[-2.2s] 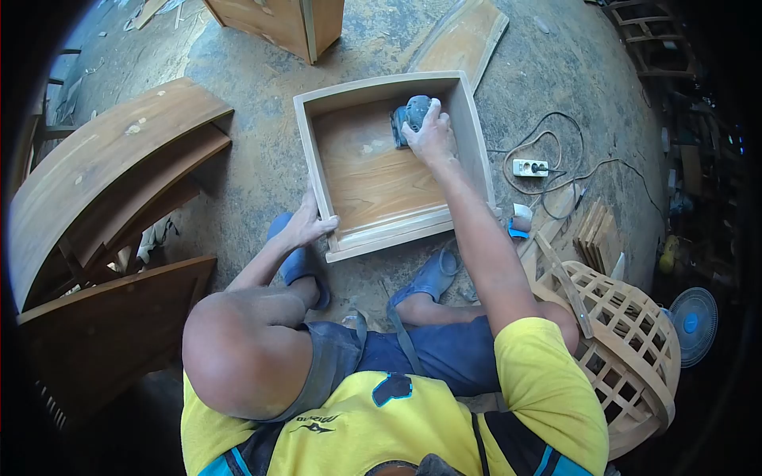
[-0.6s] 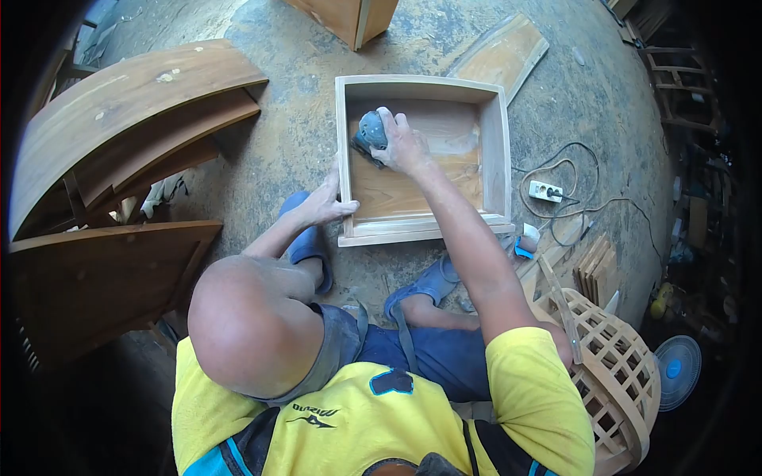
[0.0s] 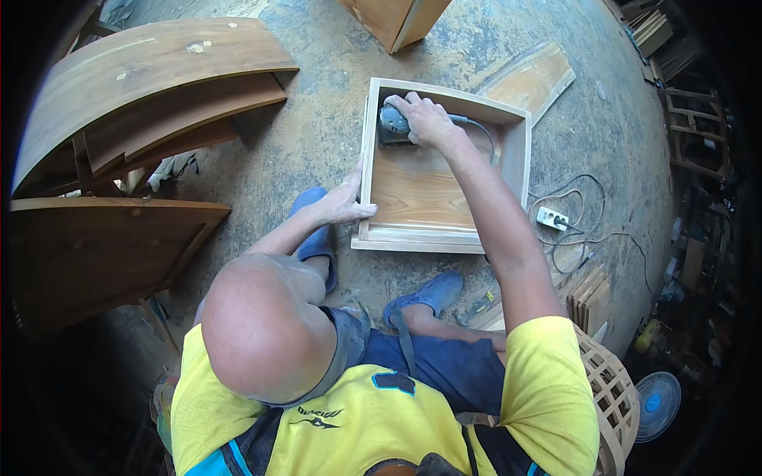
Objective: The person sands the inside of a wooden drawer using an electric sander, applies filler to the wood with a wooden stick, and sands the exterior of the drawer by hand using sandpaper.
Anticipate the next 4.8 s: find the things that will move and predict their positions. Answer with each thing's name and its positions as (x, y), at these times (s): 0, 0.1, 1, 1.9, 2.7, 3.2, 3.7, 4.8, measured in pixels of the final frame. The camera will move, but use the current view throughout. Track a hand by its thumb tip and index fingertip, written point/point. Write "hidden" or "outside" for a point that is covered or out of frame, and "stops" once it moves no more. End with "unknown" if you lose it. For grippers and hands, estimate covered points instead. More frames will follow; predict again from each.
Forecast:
blue electric palm sander: (394, 124) (397, 122) (442, 151) (486, 143) (475, 166) (485, 171) (515, 164) (514, 175)
wooden drawer: (443, 167) (443, 167) (457, 179) (458, 179) (465, 180) (465, 180) (465, 180) (470, 185)
left hand: (373, 210)/(356, 156) (374, 210)/(358, 154) (402, 212)/(390, 196) (406, 219)/(393, 185) (435, 166)/(438, 109) (489, 189)/(499, 158) (510, 173)/(525, 147) (511, 183)/(525, 158)
right hand: (415, 128)/(389, 102) (419, 129)/(393, 101) (436, 161)/(468, 132) (479, 150)/(513, 130) (465, 169)/(504, 157) (516, 197)/(517, 182) (581, 243)/(585, 231) (532, 236)/(537, 227)

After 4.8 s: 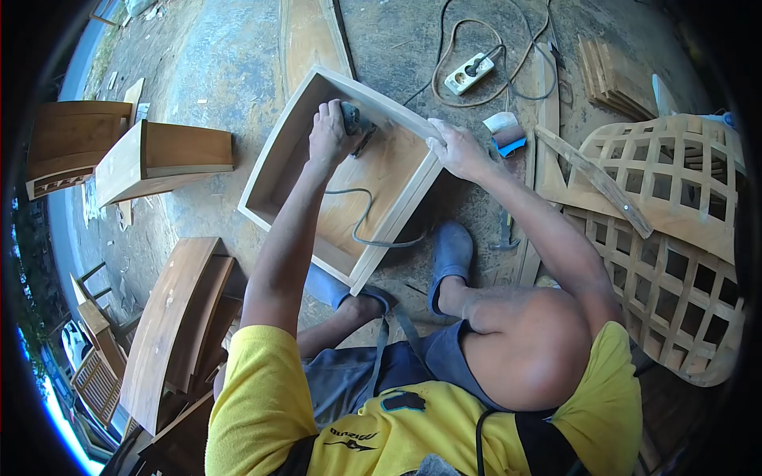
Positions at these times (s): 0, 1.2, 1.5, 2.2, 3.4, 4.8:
blue electric palm sander: (354, 125) (385, 134) (362, 159) (340, 160) (321, 204) (305, 229)
wooden drawer: (343, 176) (343, 175) (342, 175) (340, 174) (321, 182) (325, 194)
left hand: (361, 131)/(340, 105) (388, 145)/(373, 116) (367, 167)/(351, 142) (353, 174)/(326, 151) (317, 174)/(302, 166) (281, 247)/(276, 234)
right hand: (428, 138)/(431, 119) (427, 138)/(431, 116) (424, 139)/(429, 118) (424, 141)/(426, 118) (294, 196)/(301, 162) (319, 220)/(293, 229)

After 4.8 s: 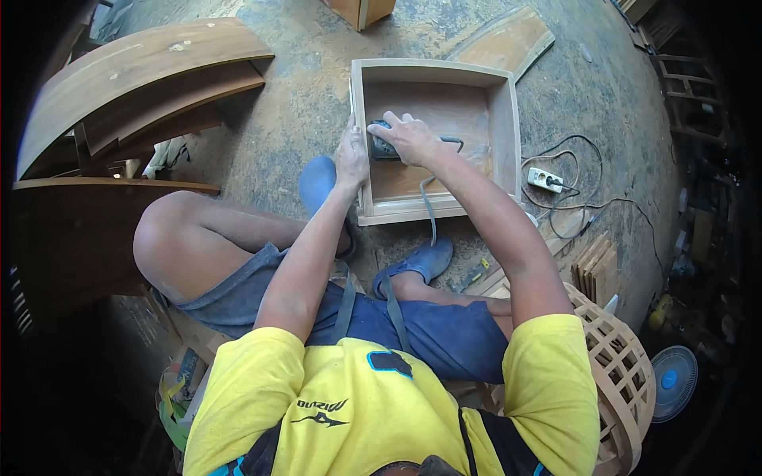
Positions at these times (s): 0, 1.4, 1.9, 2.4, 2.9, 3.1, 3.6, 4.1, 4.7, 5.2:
blue electric palm sander: (383, 139) (432, 122) (466, 127) (401, 105) (393, 140) (445, 126) (404, 112) (406, 106) (444, 93) (459, 109)
left hand: (356, 128)/(353, 113) (363, 118)/(360, 105) (361, 118)/(360, 104) (359, 119)/(358, 106) (361, 119)/(359, 106) (369, 120)/(359, 108) stops
right hand: (403, 147)/(376, 128) (423, 129)/(456, 100) (455, 127)/(488, 105) (390, 118)/(415, 82) (397, 157)/(407, 121) (439, 137)/(463, 113) (401, 127)/(420, 93) (401, 120)/(424, 89) (432, 97)/(465, 81) (448, 112)/(477, 98)

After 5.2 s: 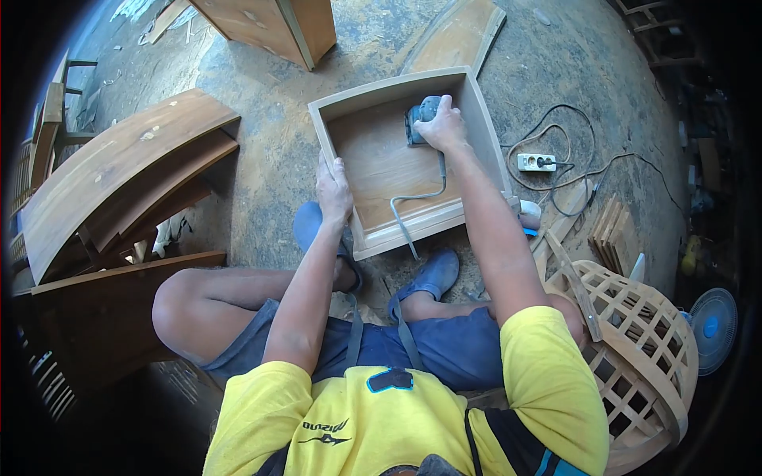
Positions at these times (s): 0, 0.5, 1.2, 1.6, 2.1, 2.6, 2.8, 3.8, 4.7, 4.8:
blue electric palm sander: (423, 120) (387, 143) (591, 225) (518, 201) (404, 165) (363, 136) (387, 140) (353, 116) (402, 146) (391, 123)
wooden drawer: (408, 157) (414, 155) (401, 127) (411, 135) (410, 136) (401, 135) (399, 136) (405, 134) stops
left hand: (337, 161)/(323, 149) (359, 203)/(330, 181) (317, 154)/(316, 121) (334, 112)/(350, 84) (323, 148)/(308, 114) (335, 142)/(314, 115) stops
right hand: (412, 128)/(438, 103) (383, 156)/(404, 119) (591, 234)/(609, 209) (525, 219)/(537, 174) (413, 181)/(411, 141) (374, 149)/(370, 112) (393, 152)/(390, 116) (355, 132)/(362, 99) (410, 158)/(412, 122) (395, 133)/(401, 98)

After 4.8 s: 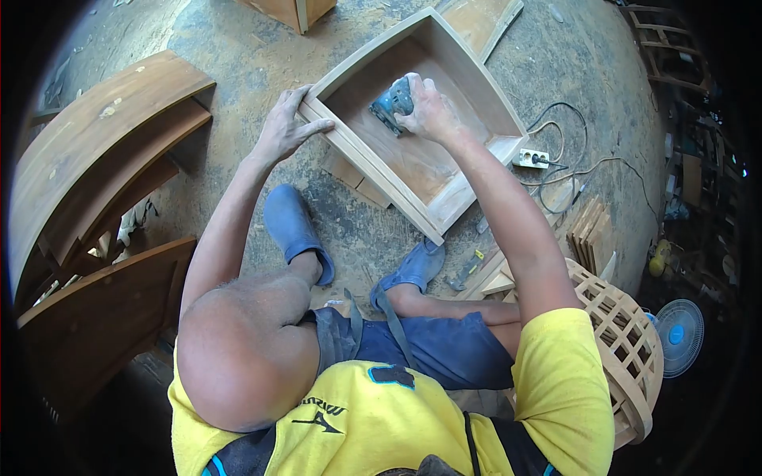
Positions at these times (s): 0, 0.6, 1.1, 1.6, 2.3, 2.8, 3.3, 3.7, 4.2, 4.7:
blue electric palm sander: (394, 105) (395, 142) (364, 112) (380, 88) (399, 91) (405, 144) (386, 106) (449, 102) (371, 118) (423, 169)
right hand: (398, 116)/(410, 78) (400, 165)/(408, 123) (370, 134)/(379, 92) (382, 102)/(395, 65) (402, 104)/(415, 67) (413, 161)/(412, 121) (390, 121)/(400, 83) (441, 106)/(471, 86) (377, 133)/(382, 91) (442, 177)/(413, 168)

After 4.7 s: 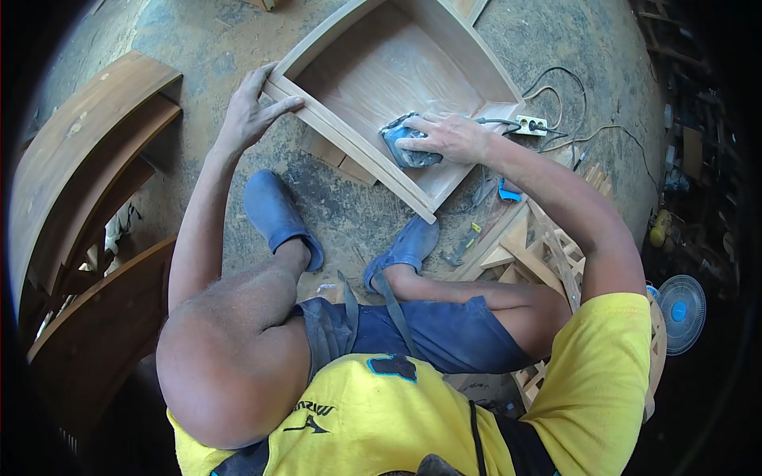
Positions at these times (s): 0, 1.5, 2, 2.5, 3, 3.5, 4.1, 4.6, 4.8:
blue electric palm sander: (408, 142) (411, 142) (361, 100) (413, 150) (370, 70) (380, 60) (382, 36) (367, 76) (406, 96)
right hand: (430, 149)/(398, 142) (430, 147)/(398, 150) (383, 103)/(342, 90) (427, 154)/(398, 159) (377, 87)/(373, 43) (384, 75)/(387, 32) (380, 47)/(398, 9) (373, 92)/(382, 47) (406, 109)/(423, 65)

